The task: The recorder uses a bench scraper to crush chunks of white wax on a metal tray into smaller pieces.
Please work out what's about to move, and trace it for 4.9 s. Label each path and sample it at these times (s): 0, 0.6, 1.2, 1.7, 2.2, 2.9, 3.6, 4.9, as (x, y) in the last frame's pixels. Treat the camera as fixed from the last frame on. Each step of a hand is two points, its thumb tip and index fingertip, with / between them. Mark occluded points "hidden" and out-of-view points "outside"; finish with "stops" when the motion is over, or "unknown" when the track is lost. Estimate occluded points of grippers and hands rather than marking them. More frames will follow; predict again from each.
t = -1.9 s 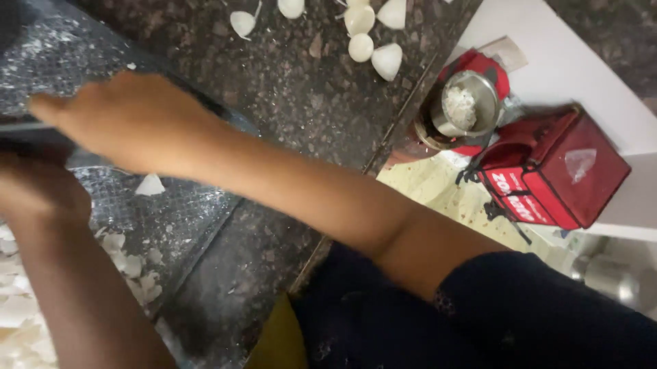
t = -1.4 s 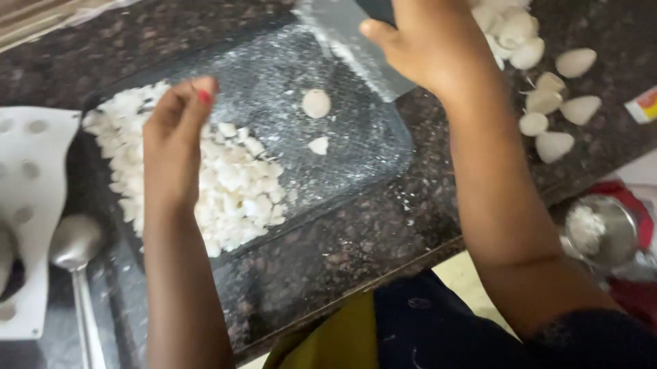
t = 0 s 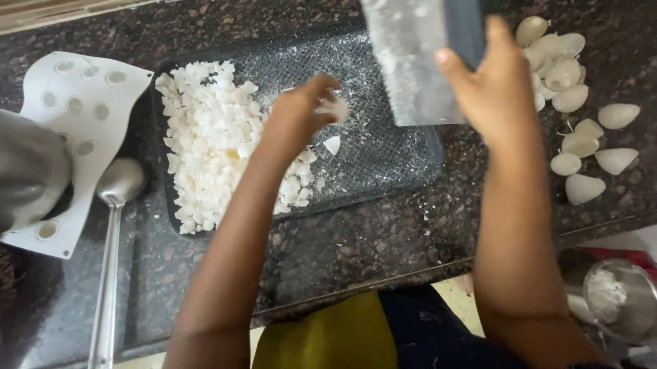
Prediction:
steel bench scraper with black handle: (426, 56) (416, 66) (361, 82) (461, 48) (382, 97) (360, 105) (451, 28) (350, 86)
rounded white wax chunk: (335, 109) (353, 110) (353, 110) (356, 108) (346, 112) stops
left hand: (339, 115)/(339, 90) (308, 127)/(297, 90) (346, 46)/(349, 69) (373, 112)/(350, 96) (321, 70)/(334, 53) (341, 69)/(363, 78) (322, 63)/(317, 59) (334, 44)/(354, 60)
right hand: (442, 57)/(469, 35) (433, 76)/(457, 48) (380, 99)/(381, 63) (478, 52)/(506, 12) (410, 114)/(416, 87) (378, 115)/(385, 89) (469, 23)/outside (369, 102)/(381, 79)

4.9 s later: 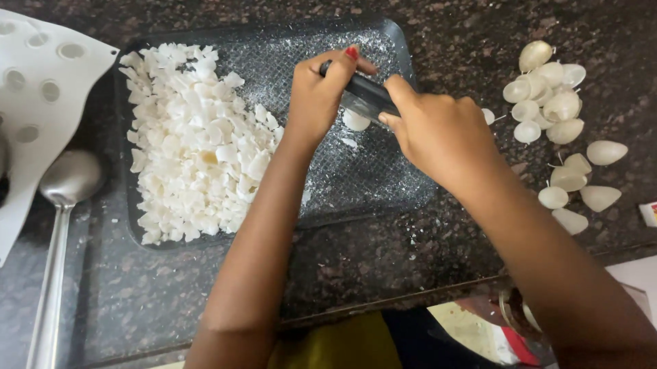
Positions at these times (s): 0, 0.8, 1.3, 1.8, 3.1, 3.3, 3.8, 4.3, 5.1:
steel bench scraper with black handle: (364, 98) (375, 98) (378, 102) (374, 102) (355, 114) (317, 126) (512, 55) (438, 114) (370, 107)
rounded white wax chunk: (356, 119) (356, 119) (356, 119) (356, 119) hidden hidden (371, 120) (350, 133) (350, 133)
left hand: (355, 50)/(371, 70) (361, 34)/(356, 71) (370, 36)/(367, 67) (353, 35)/(348, 69) (327, 47)/(328, 80) (272, 59)/(302, 64) (379, 130)/(365, 93) (343, 150)/(361, 101) (342, 51)/(372, 72)
right hand: (383, 120)/(400, 97) (388, 110)/(404, 68) (387, 107)/(410, 80) (393, 122)/(402, 94) (369, 127)/(381, 103) (333, 144)/(348, 121) (554, 72)/(551, 35) (461, 134)/(477, 96) (383, 118)/(392, 80)

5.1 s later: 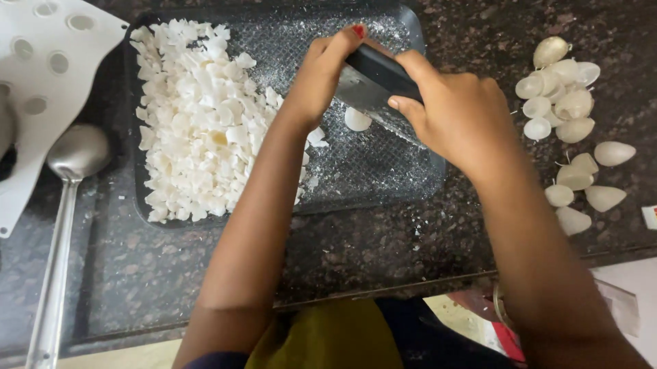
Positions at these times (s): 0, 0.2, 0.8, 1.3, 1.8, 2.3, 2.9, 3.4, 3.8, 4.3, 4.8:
steel bench scraper with black handle: (380, 90) (380, 90) (369, 96) (362, 92) (369, 105) (362, 95) (377, 107) (377, 97) (367, 118) (436, 88) (386, 93)
left hand: (356, 31)/(384, 55) (360, 28)/(366, 62) (361, 40)/(368, 77) (338, 40)/(358, 72) (364, 56)/(374, 89) (346, 47)/(360, 84) (361, 62)/(377, 88) (358, 41)/(373, 64) (339, 56)/(348, 98) (371, 128)/(372, 95) (331, 89)/(331, 29)
right hand: (392, 102)/(404, 64) (391, 104)/(405, 68) (382, 115)/(404, 87) (377, 107)/(394, 82) (379, 123)/(399, 101) (379, 113)/(402, 107) (384, 122)/(403, 102) (385, 108)/(408, 81) (370, 121)/(388, 96) (450, 96)/(475, 74) (402, 117)/(424, 86)

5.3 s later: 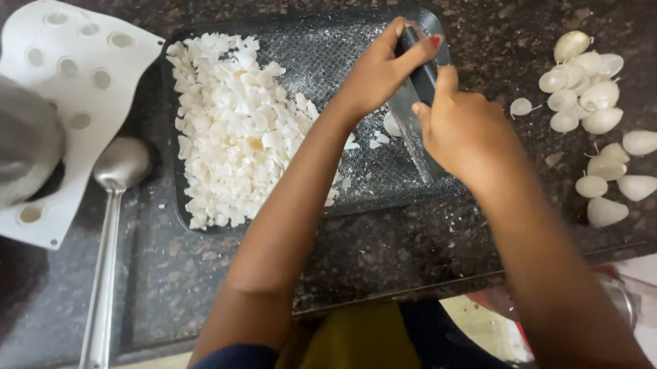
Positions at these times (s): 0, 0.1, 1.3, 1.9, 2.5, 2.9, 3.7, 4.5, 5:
steel bench scraper with black handle: (414, 103) (413, 100) (404, 97) (417, 125) (501, 59) (527, 91) (495, 103) (521, 115) (474, 122)
rounded white wax chunk: (392, 124) (392, 124) (392, 124) (392, 124) (392, 124) (385, 124) (393, 139) (412, 134) (428, 132)
left hand: (437, 46)/(420, 52) (437, 39)/(421, 47) (425, 35)/(410, 37) (428, 59)/(403, 66) (383, 87)/(368, 65) (394, 153)/(399, 95) (390, 149)/(385, 125) (414, 151)/(435, 110) (380, 118)/(409, 76)
right hand: (419, 109)/(449, 88) (420, 102)/(451, 77) (406, 100)/(435, 82) (415, 120)/(441, 91) (521, 65)/(580, 23) (544, 121)/(576, 96) (514, 124)/(548, 93) (539, 138)/(571, 111) (494, 143)/(521, 115)

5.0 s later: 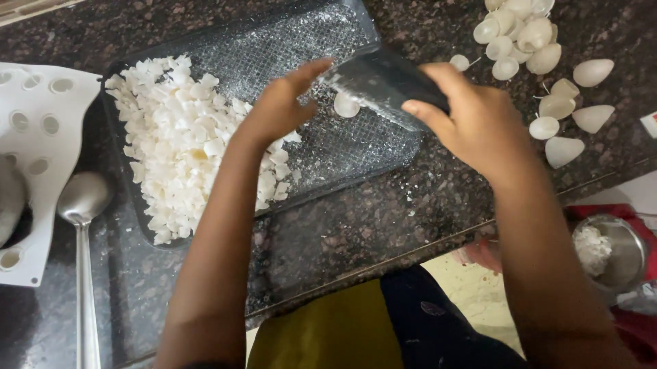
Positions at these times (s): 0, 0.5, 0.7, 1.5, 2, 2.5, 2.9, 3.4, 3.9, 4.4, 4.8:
steel bench scraper with black handle: (385, 87) (349, 88) (348, 89) (342, 85) (317, 115) (438, 27) (445, 43) (401, 82) (361, 87) (352, 86) (344, 95)
rounded white wax chunk: (347, 105) (347, 105) (347, 105) (347, 105) (347, 105) (347, 105) (354, 112) (338, 119) stops
left hand: (317, 105)/(330, 58) (335, 53)/(349, 71) (331, 54)/(349, 67) (315, 47)/(336, 61) (287, 47)/(302, 46) (327, 160)/(318, 124) (371, 115)/(350, 86) (318, 77)/(336, 41) (338, 41)/(348, 68) (315, 39)/(332, 66) (317, 41)/(326, 73)
right hand: (409, 103)/(427, 69) (362, 105)/(369, 74) (362, 101)/(369, 73) (354, 96)/(358, 69) (328, 114)/(340, 91) (479, 27)/outside (462, 48)/(491, 17) (426, 94)/(444, 60) (373, 99)/(379, 65) (364, 95)/(367, 57) (350, 101)/(362, 67)

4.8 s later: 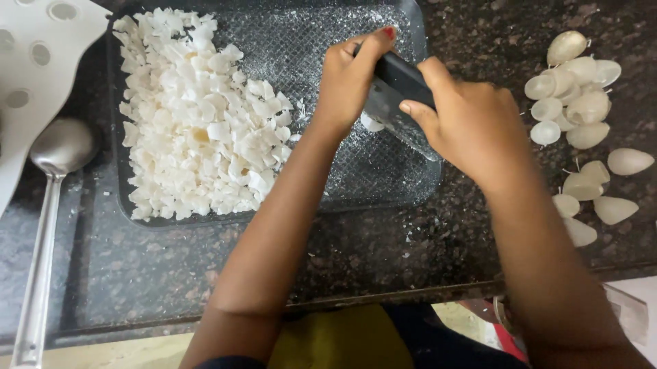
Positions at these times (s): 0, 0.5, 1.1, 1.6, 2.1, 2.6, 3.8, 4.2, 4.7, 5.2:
steel bench scraper with black handle: (395, 97) (383, 98) (393, 103) (355, 99) (443, 82) (429, 101) (424, 81) (427, 98) (476, 76) (467, 96)
left hand: (386, 32)/(382, 68) (368, 26)/(371, 56) (380, 15)/(389, 42) (288, 63)/(281, 34) (304, 135)/(310, 127) (300, 340)/(307, 332) outside (342, 355)/(364, 332) outside outside
right hand: (402, 106)/(426, 74) (388, 102)/(410, 74) (392, 93)/(419, 64) (366, 100)/(388, 60) (467, 78)/(504, 40) (453, 105)/(484, 74) (452, 84)/(488, 42) (465, 107)/(485, 62) (508, 66)/(495, 64) (495, 87)/(510, 63)

